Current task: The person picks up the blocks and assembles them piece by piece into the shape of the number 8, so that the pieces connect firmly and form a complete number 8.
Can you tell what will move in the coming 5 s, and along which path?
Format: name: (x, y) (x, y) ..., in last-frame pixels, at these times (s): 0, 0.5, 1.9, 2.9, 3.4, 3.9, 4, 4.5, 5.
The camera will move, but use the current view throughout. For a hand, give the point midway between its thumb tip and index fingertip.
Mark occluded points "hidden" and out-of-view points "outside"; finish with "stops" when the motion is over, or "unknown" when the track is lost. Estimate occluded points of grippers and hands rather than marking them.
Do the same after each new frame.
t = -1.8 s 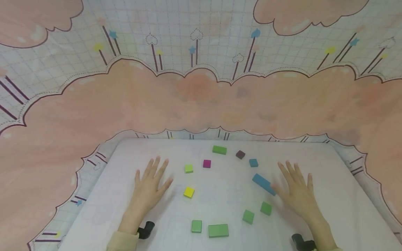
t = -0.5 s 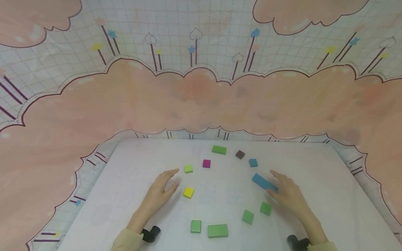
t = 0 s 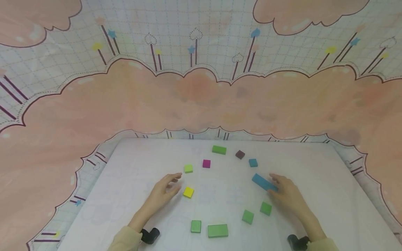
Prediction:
long blue block: (264, 183) (264, 183) (264, 183) (264, 183) (264, 183) (265, 184) (265, 183) (264, 181) (258, 177)
left hand: (177, 181) (181, 185) (185, 191) stops

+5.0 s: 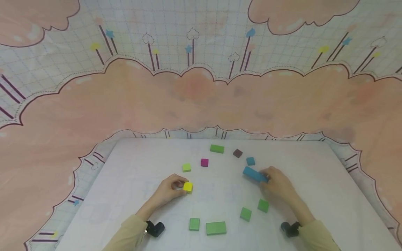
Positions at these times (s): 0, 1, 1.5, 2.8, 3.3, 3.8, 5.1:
yellow square block: (188, 188) (196, 185) (199, 185) (204, 186) stops
long blue block: (256, 175) (242, 171) (234, 170) (221, 174) (218, 176) stops
left hand: (183, 187) (191, 185) (194, 185) (199, 185) stops
right hand: (256, 177) (243, 173) (235, 172) (222, 175) (219, 176) (218, 179) (222, 177)

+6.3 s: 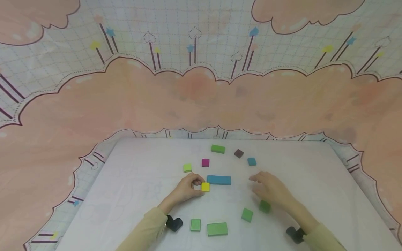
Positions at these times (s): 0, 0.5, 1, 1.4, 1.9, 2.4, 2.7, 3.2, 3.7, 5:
green square block: (265, 206) (265, 206) (265, 206) (265, 205) (265, 206) (265, 205) (265, 204) (261, 201) (255, 195) (237, 187)
right hand: (246, 184) (255, 194) (259, 203) (261, 206) (261, 207) (262, 206) (261, 206) (258, 201) (251, 195) (233, 187)

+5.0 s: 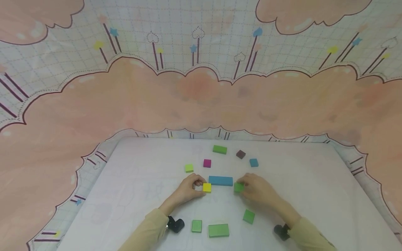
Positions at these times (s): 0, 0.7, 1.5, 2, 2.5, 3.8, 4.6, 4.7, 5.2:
left hand: (201, 188) (201, 188) (201, 188) (201, 188) (201, 188) (192, 192) (192, 208) (192, 210) (192, 217)

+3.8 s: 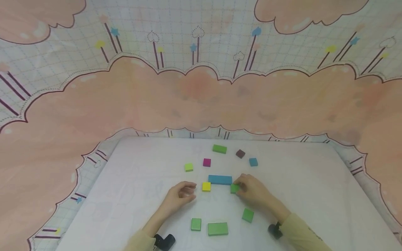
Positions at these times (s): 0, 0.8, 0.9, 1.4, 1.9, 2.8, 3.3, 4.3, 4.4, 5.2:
green square block: (196, 224) (196, 224) (196, 224) (196, 224) (196, 224) (196, 224) (197, 224) (200, 216) (200, 214) (208, 200)
left hand: (192, 190) (192, 206) (192, 208) (192, 216) (192, 219) (191, 224) (191, 224) (194, 215) (195, 213) (202, 200)

